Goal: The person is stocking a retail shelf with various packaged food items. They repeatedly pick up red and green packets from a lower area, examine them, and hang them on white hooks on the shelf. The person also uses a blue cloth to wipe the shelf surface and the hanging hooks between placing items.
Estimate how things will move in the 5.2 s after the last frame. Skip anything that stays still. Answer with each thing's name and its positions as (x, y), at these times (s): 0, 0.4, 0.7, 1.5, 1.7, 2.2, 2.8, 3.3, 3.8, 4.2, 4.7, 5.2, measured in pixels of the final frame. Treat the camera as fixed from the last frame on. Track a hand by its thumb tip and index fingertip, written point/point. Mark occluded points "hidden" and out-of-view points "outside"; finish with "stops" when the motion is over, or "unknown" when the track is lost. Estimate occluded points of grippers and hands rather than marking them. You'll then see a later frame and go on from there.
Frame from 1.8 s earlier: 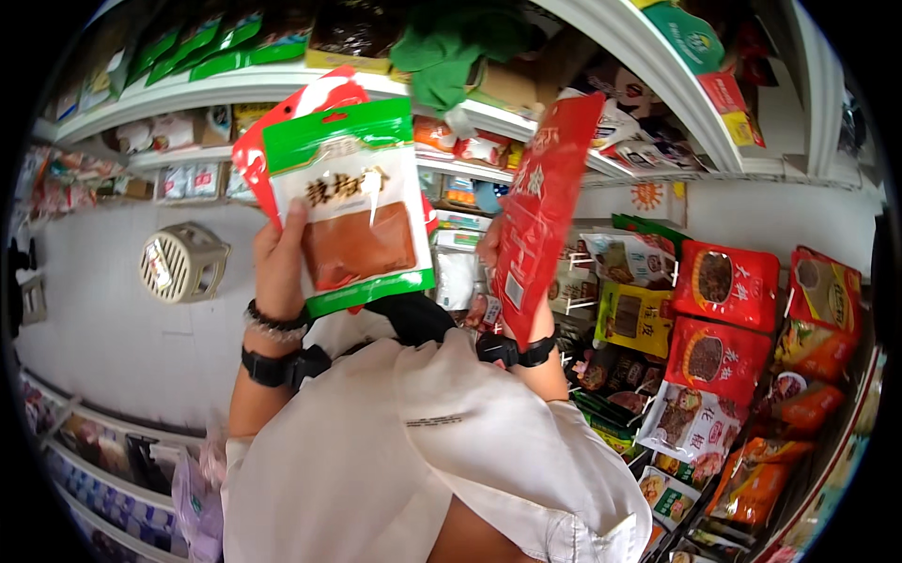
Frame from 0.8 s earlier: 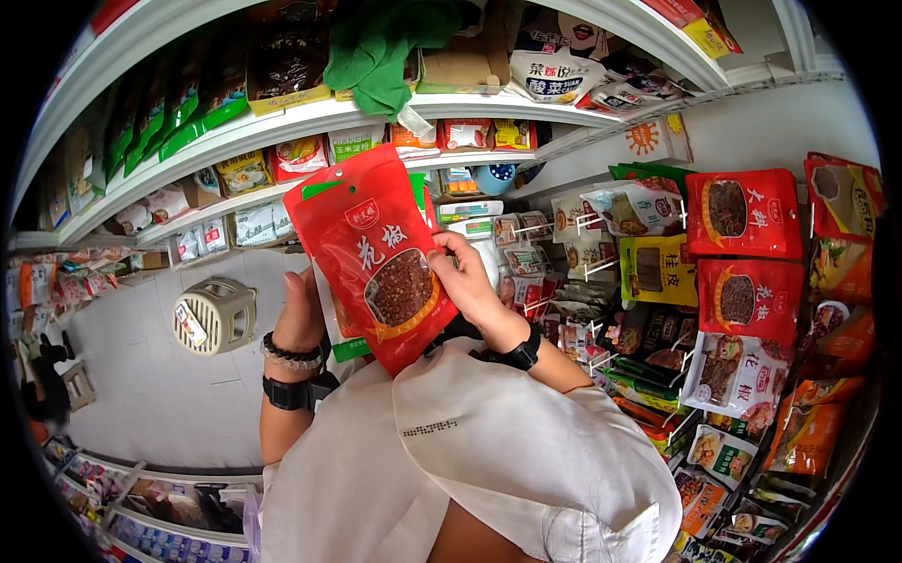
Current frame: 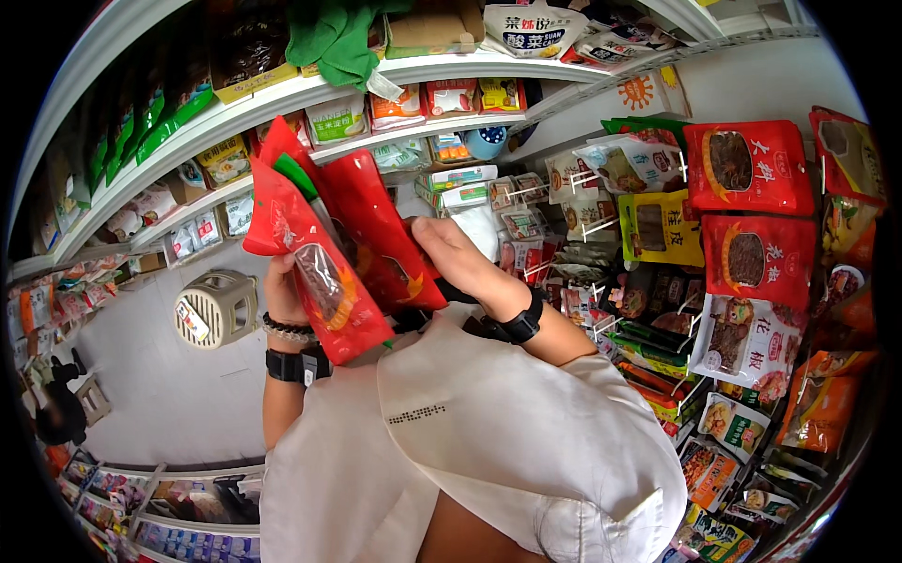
red Sichuan pepper packet: (310, 265) (320, 269) (256, 275) (226, 266) (226, 268) (213, 269) (218, 252) (351, 234) (408, 211) (397, 212) (386, 235) (318, 338)
green and white chili powder packet: (313, 197) (327, 203) (259, 252) hidden hidden hidden hidden hidden (437, 203) hidden hidden hidden
red Sichuan pepper packet: (383, 228) (416, 168) (502, 137) (618, 205) (602, 215) (584, 228) (467, 195) (488, 217) (499, 192) (485, 185) (463, 188) (333, 244)
red Sichuan pepper packet: (757, 259) (757, 259) (757, 259) (757, 259) (757, 259) (757, 259) (757, 259) (757, 259) (757, 259) (753, 239) (750, 310) (649, 237)
red Sichuan pepper packet: hidden (400, 275) (325, 239) (298, 246) (294, 246) (279, 249) (284, 235) (422, 250) (466, 222) (458, 225) (449, 250) (368, 294)
left hand: (286, 255)/(307, 228) (290, 260)/(310, 236) (242, 267)/(258, 238) (219, 253)/(241, 225) (214, 255)/(235, 226) (203, 265)/(225, 233) (213, 218)/(239, 191) (336, 209)/(389, 203) (405, 197)/(436, 185) (398, 204)/(431, 192) (368, 222)/(406, 204) (299, 346)/(300, 317)
right hand: (411, 221)/(396, 244) (478, 177)/(467, 186) (573, 146)/(548, 142) (570, 187)/(551, 186) (554, 194)/(534, 192) (532, 221)/(493, 226) (531, 213)/(512, 215) (514, 229)/(518, 225) (674, 271)/(690, 244) (758, 287)/(758, 287) (744, 349)/(731, 344) (640, 227)/(618, 218)

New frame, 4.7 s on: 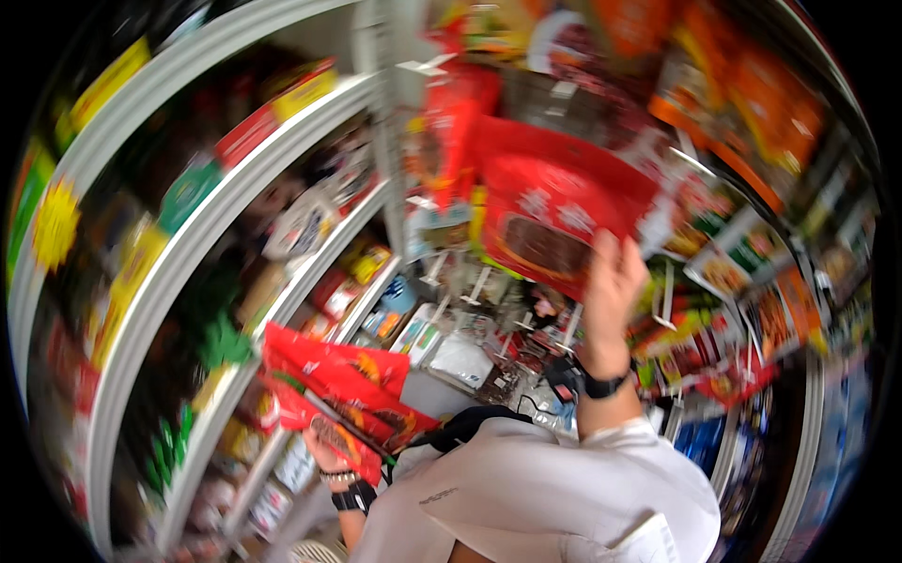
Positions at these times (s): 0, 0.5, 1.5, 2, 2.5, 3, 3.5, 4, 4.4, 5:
red Sichuan pepper packet: (321, 426) (342, 512) outside outside outside hidden hidden hidden (273, 513) (265, 539)
green and white chili powder packet: hidden hidden hidden hidden hidden hidden hidden hidden (255, 486) (263, 523)
red Sichuan pepper packet: (341, 366) (312, 452) (248, 540) (258, 542) (263, 537) (229, 493) (235, 461) (240, 460) (262, 437) (269, 361)
red Sichuan pepper packet: (561, 208) (454, 273) (258, 363) (242, 372) (266, 419) (306, 322) (537, 193) (531, 158) (411, 238) (411, 238)
red Sichuan pepper packet: (369, 407) (358, 468) (291, 550) (295, 551) (302, 550) (255, 518) (252, 487) (259, 492) (289, 479) (281, 500)
left hand: (305, 427)/(318, 402) (330, 522)/(321, 505) (284, 562)/outside outside outside (231, 497)/(230, 479) (237, 472)/(240, 453) (240, 483)/(241, 463) (250, 515)/(247, 492) (248, 534)/(251, 524)
right hand: (602, 234)/(593, 247) (443, 275)/(421, 290) (240, 376)/(229, 396) (235, 381)/(237, 407) (263, 372)/(261, 387) (363, 306)/(366, 321) (594, 188)/(583, 203) (581, 161)/(598, 154) (289, 446)/(272, 419) (267, 362)/(251, 388)

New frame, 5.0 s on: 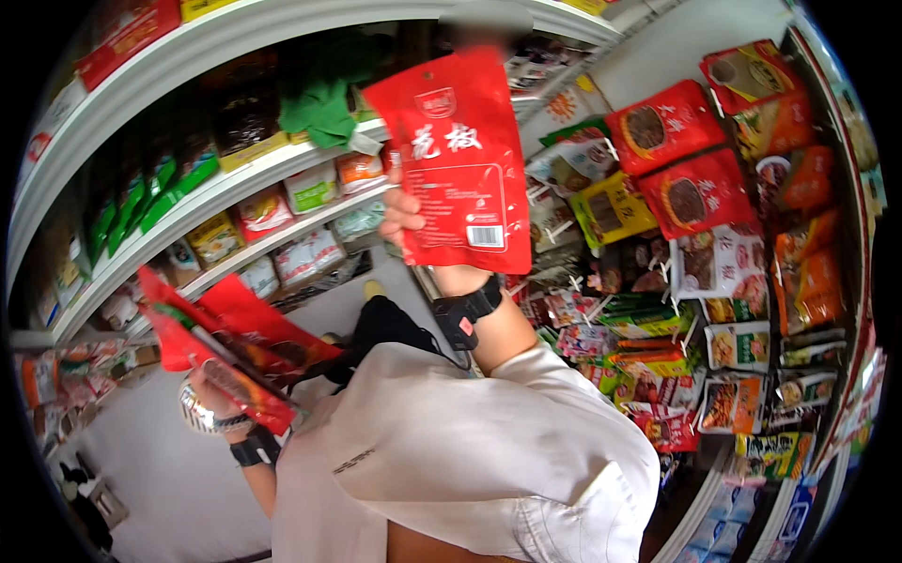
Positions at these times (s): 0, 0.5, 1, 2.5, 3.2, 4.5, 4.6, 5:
red Sichuan pepper packet: (218, 374) (207, 381) (211, 378) (240, 283) (262, 260) (267, 368) (258, 370) (212, 400)
green and white chili powder packet: (225, 352) hidden hidden hidden hidden (276, 337) (266, 337) (211, 382)
red Sichuan pepper packet: (458, 166) (468, 168) (480, 176) (686, 200) (700, 191) (704, 198) stops
red Sichuan pepper packet: (265, 329) (257, 339) (259, 339) (305, 267) (330, 241) (250, 327) (238, 267) (252, 230)
red Sichuan pepper packet: hidden hidden hidden hidden hidden (204, 291) (276, 323) (232, 366)
left hand: (198, 360)/(207, 348) (193, 370)/(204, 341) (195, 367)/(209, 341) (227, 280)/(248, 260) (257, 254)/(270, 233) (235, 367)/(244, 341) (223, 377)/(231, 353) (194, 404)/(196, 372)
right hand: (447, 165)/(403, 178) (428, 167)/(400, 169) (437, 172)/(403, 176) (702, 238)/(685, 240) (688, 171)/(721, 169) (284, 312)/(284, 301) (297, 238)/(289, 233) (287, 185)/(242, 241)

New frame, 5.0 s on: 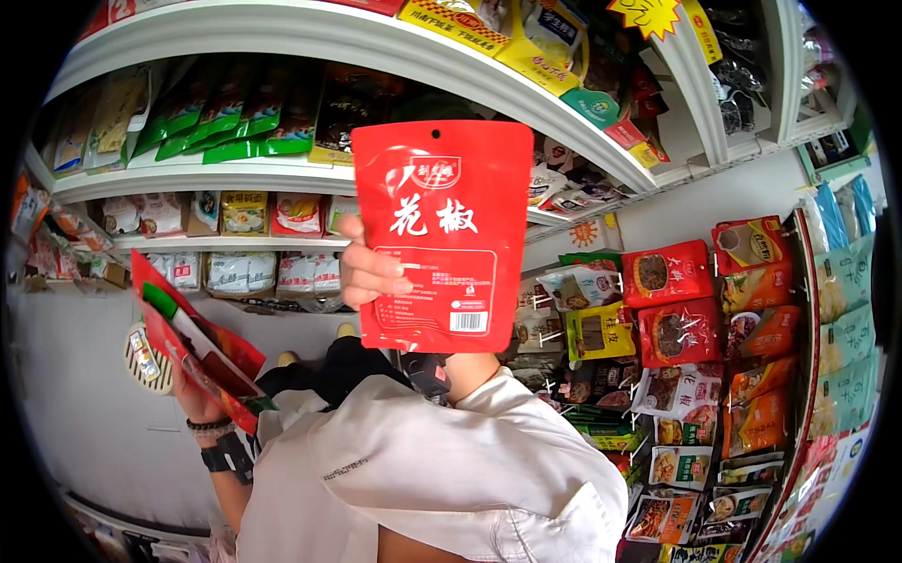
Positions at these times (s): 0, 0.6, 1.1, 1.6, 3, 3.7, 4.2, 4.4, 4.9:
red Sichuan pepper packet: (190, 359) (185, 371) (181, 374) hidden (361, 298) (355, 320) (314, 322) (314, 322) (304, 320)
green and white chili powder packet: (197, 342) (192, 357) (184, 356) hidden (400, 285) (393, 292) (336, 280) stops
red Sichuan pepper packet: (440, 236) (445, 237) (458, 245) (566, 295) (678, 333) stops
red Sichuan pepper packet: (225, 338) (213, 346) (203, 349) hidden (419, 241) (549, 234) (602, 258) (608, 263) (627, 273)
left hand: (170, 353)/(185, 324) (168, 364)/(179, 334) (165, 367)/(176, 334) (205, 290)/(223, 263) (334, 262)/(356, 255) (321, 303)/(334, 294) (281, 305)/(296, 294) (279, 307)/(294, 296) (272, 306)/(289, 298)
right hand: (418, 211)/(365, 234) (418, 203)/(366, 216) (420, 213)/(364, 247) (604, 310)/(595, 300) (641, 329)/(643, 323) (542, 270)/(529, 268) (538, 276)/(538, 270) (545, 280)/(541, 279) (558, 293)/(543, 292)

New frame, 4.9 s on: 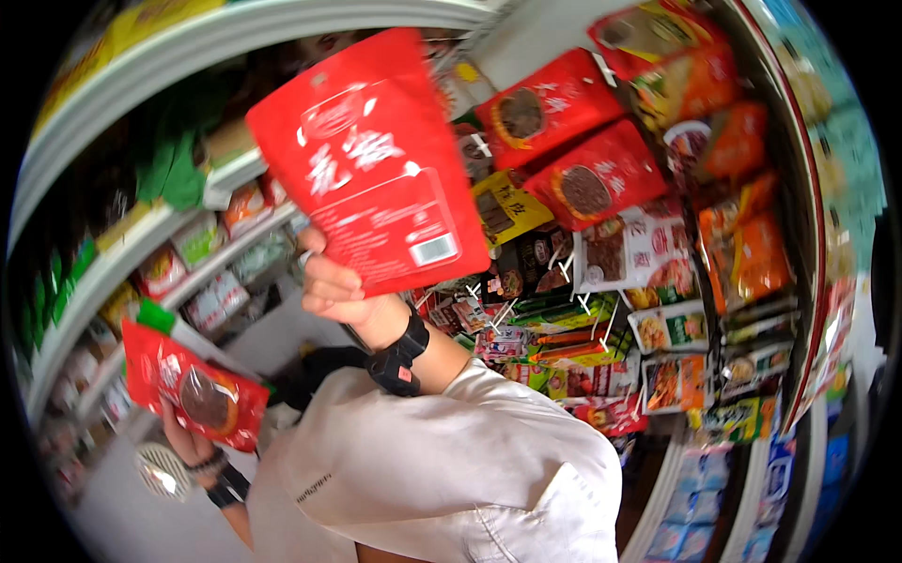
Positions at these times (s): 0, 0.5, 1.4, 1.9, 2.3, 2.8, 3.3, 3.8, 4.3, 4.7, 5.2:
red Sichuan pepper packet: (193, 387) (190, 340) (198, 339) (196, 339) (198, 337) (218, 307) (210, 312) (388, 206) (383, 209) (392, 203) (355, 223)
green and white chili powder packet: (190, 338) (210, 305) (214, 300) (215, 300) (215, 295) (244, 256) (178, 225) (176, 307) (179, 328) (175, 336) (171, 343)
red Sichuan pepper packet: (374, 166) (568, 205) (580, 185) (579, 184) (583, 177) (600, 170) (592, 175) stops
left hand: (163, 399)/(171, 378) (157, 339)/(176, 321) (163, 337)/(183, 318) (163, 338)/(182, 319) (165, 334)/(185, 314) (173, 308)/(185, 285) (188, 320)/(180, 290) (149, 338)/(148, 318) (150, 353)/(153, 328) (145, 362)/(149, 339) (143, 359)/(156, 342)
right hand: (352, 225)/(317, 245) (585, 255)/(570, 250) (595, 230)/(590, 228) (594, 229)/(589, 227) (594, 221)/(595, 220) (557, 197)/(586, 182) (293, 267)/(275, 257) (357, 207)/(325, 206) (371, 207)/(304, 252) (364, 203)/(309, 232) (412, 192)/(390, 203)

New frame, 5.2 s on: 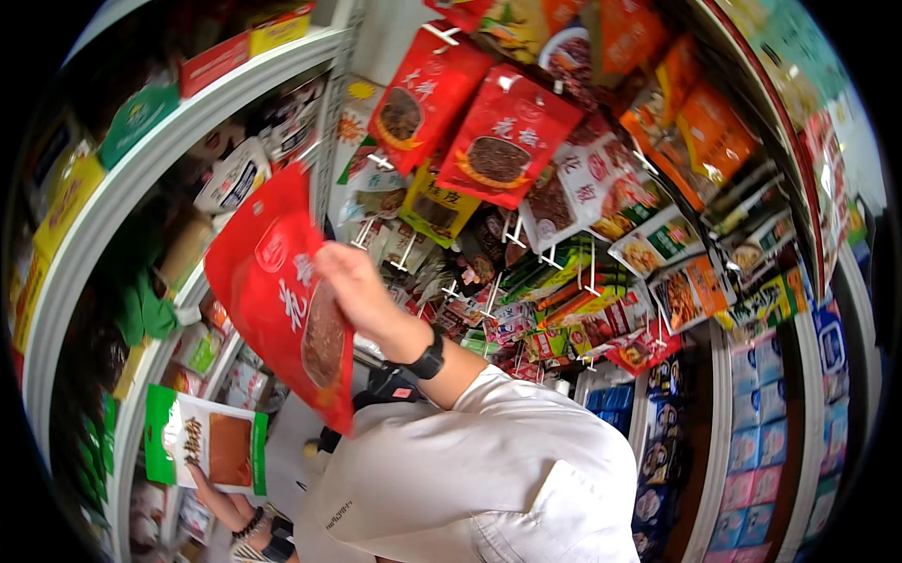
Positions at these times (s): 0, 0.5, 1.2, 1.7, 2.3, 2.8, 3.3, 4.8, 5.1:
red Sichuan pepper packet: (289, 296) (510, 155) (496, 155) stops
green and white chili powder packet: (206, 442) (230, 391) (285, 332) (512, 167) (234, 365) (167, 462) (137, 407) outside outside
green cloth: (141, 296) (141, 296) (141, 296) (141, 296) (141, 296) (145, 272) (169, 387) (236, 264) (205, 280)
left hand: (187, 463)/(195, 446) (203, 410)/(210, 393) (251, 340)/(254, 319) (348, 270)/(357, 259) (233, 397)/(238, 380) (172, 501)/(178, 476) (173, 448)/(175, 429) outside outside
right hand: (324, 248)/(313, 264) (552, 171)/(538, 186) (414, 257)/(410, 223) (552, 174)/(538, 172) (255, 299)/(244, 297) (149, 287)/(137, 257) (188, 433)/(172, 418) (178, 238)/(182, 230) (178, 240)/(179, 228)

